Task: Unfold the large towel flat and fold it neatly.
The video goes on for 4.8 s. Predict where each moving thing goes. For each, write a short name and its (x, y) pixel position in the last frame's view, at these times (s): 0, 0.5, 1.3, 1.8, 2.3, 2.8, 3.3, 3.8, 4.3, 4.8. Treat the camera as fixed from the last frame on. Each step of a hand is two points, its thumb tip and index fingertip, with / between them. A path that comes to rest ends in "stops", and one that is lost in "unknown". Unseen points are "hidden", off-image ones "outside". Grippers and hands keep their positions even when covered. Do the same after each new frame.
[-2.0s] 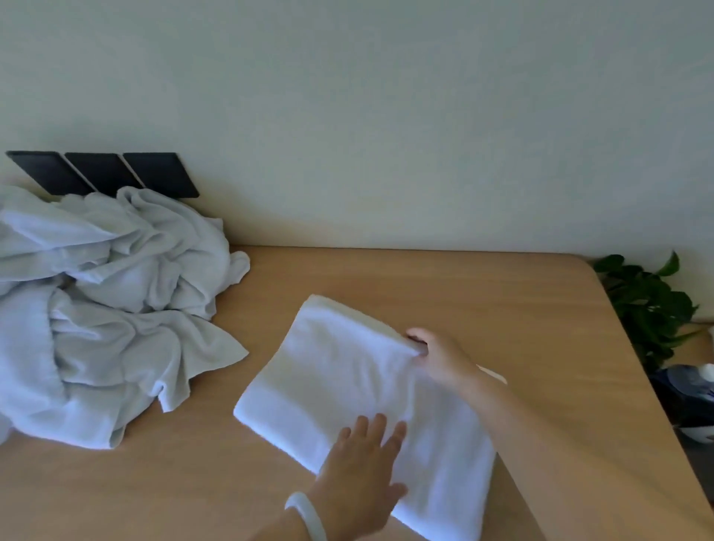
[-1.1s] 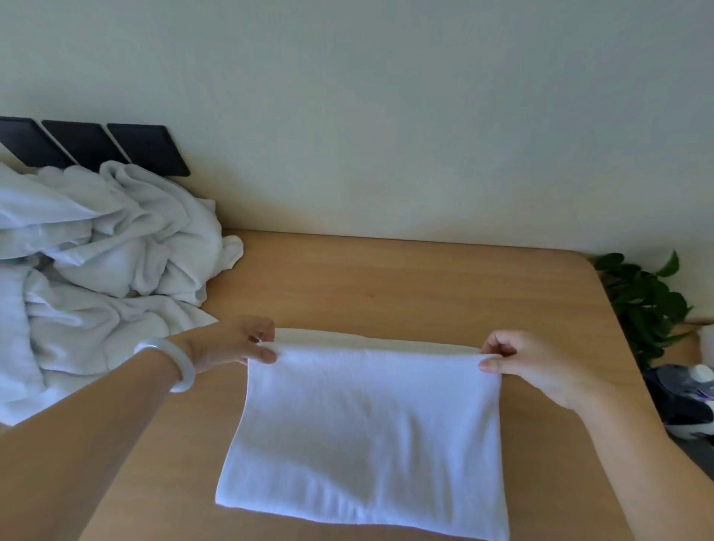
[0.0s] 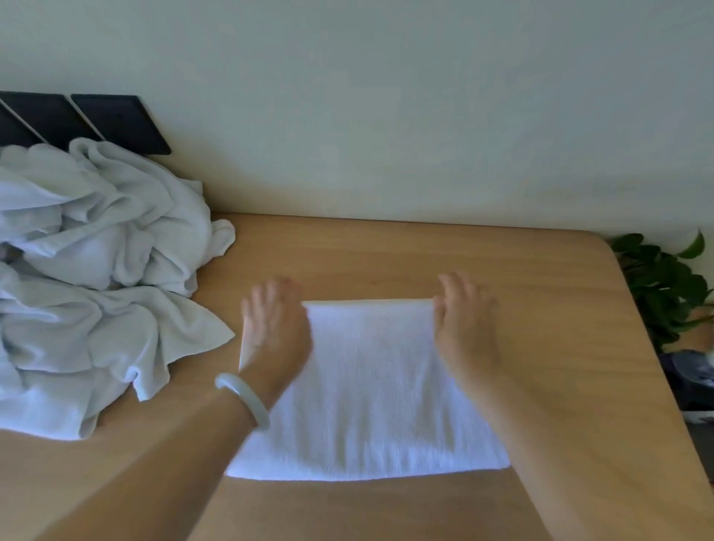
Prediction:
folded white towel: (368, 388) (371, 380) (358, 373) (355, 374) (360, 374) (375, 377) (375, 367) (364, 365) (365, 375) (365, 378)
left hand: (294, 312)/(295, 296) (327, 338)/(318, 299) (477, 406)/(481, 360) (463, 397)/(473, 351) (422, 408)/(415, 361) (315, 324)/(304, 291) (248, 334)/(246, 310) (249, 430)/(240, 423) (294, 408)/(284, 368) (304, 351)/(292, 314)
right hand: (441, 295)/(443, 283) (438, 319)/(452, 291) (486, 429)/(496, 462) (477, 375)/(478, 351) (430, 345)/(440, 314) (432, 314)/(446, 285) (301, 347)/(303, 320) (270, 335)/(273, 298) (298, 318)/(307, 290) (428, 327)/(443, 297)

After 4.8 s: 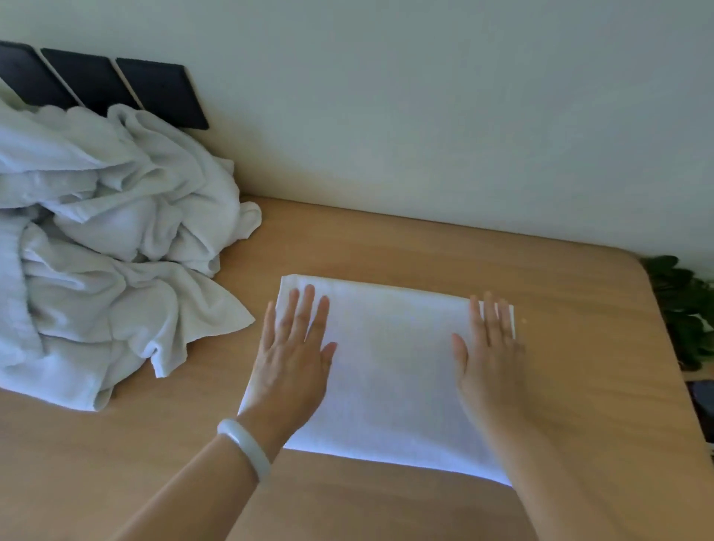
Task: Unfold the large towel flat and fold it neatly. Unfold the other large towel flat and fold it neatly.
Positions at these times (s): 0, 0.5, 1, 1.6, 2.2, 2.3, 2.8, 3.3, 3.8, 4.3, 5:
folded white towel: (388, 377) (394, 375) (385, 374) (133, 342) outside outside outside outside outside outside outside
left hand: (329, 343)/(318, 304) (315, 326)/(298, 291) (293, 362)/(297, 365) outside outside outside outside outside outside outside outside
right hand: (458, 332)/(474, 302) (488, 322)/(519, 299) (494, 376)/(488, 382) (141, 278)/(141, 241) outside outside outside outside outside outside outside

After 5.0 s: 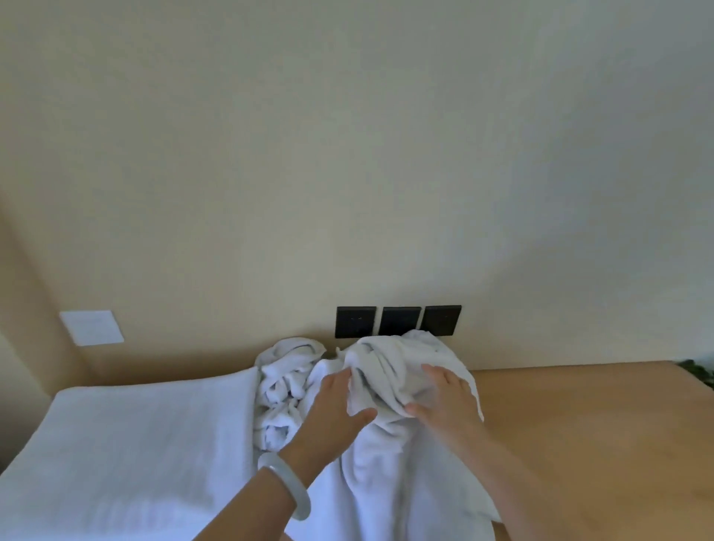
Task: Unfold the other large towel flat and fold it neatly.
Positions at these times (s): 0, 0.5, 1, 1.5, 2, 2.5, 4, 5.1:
large white embossed towel: (385, 390) (408, 383) (537, 288) (579, 373) (618, 436) (619, 434) (599, 444) (619, 444)
crumpled white towel: (413, 502) (413, 502) (413, 502) (413, 502) (413, 502) (477, 485) (510, 471) (625, 447)
left hand: (374, 406)/(354, 367) (409, 346)/(413, 351) (590, 179)/(597, 191) (654, 305)/(587, 274) (596, 433)/(593, 428) (650, 446)/(583, 424) (547, 456)/(510, 391) (612, 503)/(596, 475)
right hand: (406, 400)/(422, 364) (443, 375)/(445, 377) (654, 219)/(643, 221) (648, 291)/(636, 308) (672, 366)/(669, 373) (659, 390)/(667, 389) (667, 510)/(619, 458) (668, 431)/(644, 414)

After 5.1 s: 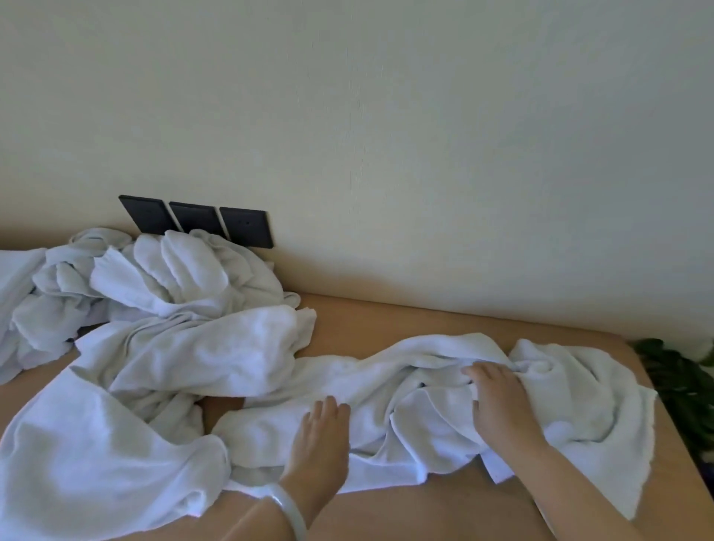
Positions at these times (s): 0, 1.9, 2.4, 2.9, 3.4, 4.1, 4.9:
large white embossed towel: (446, 407) (443, 419) (447, 419) (565, 374) (487, 413) (474, 401) (491, 409)
left hand: (342, 458)/(344, 427) (320, 474)/(333, 481) (339, 436)/(343, 432) (452, 237)/(463, 222) (388, 439)/(384, 421) (392, 373)/(380, 381) (455, 323)/(460, 327)
right hand: (482, 407)/(464, 381) (510, 498)/(498, 494) (576, 418)/(577, 413) (611, 278)/(572, 236) (493, 434)/(469, 428) (493, 370)/(492, 380) (473, 326)/(479, 338)

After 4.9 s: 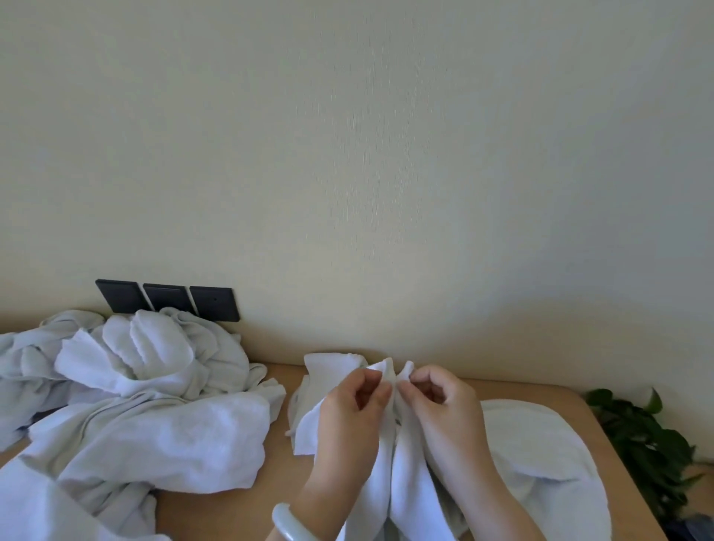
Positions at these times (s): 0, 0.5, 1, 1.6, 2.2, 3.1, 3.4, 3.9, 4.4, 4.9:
large white embossed towel: (418, 463) (427, 469) (449, 297) (453, 325) (442, 242) (451, 379) (453, 372) (460, 374) (429, 139) outside
left hand: (386, 383)/(390, 387) (385, 369)/(403, 357) (369, 313)/(387, 301) (406, 329)/(394, 334) outside (391, 338)/(402, 340) (381, 361)/(398, 363) (413, 369)/(401, 385) outside outside
right hand: (400, 385)/(404, 395) (401, 370)/(388, 360) (473, 114)/(456, 103) (526, 124)/(520, 99) outside (571, 175)/(587, 165) (575, 174)/(587, 165) (601, 174)/(612, 165) outside outside

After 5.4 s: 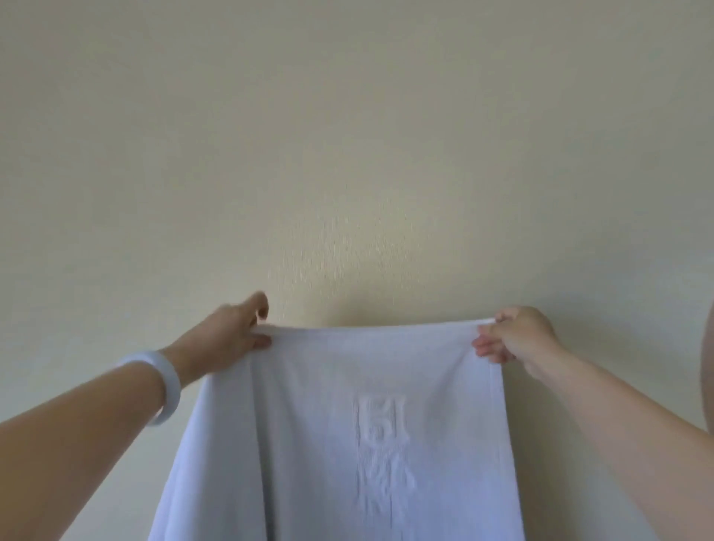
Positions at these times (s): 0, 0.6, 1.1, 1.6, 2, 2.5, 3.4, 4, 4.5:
large white embossed towel: (351, 435) outside outside outside outside outside outside outside outside
left hand: (265, 340)/(258, 325) outside unknown
right hand: (480, 332)/(494, 323) outside unknown

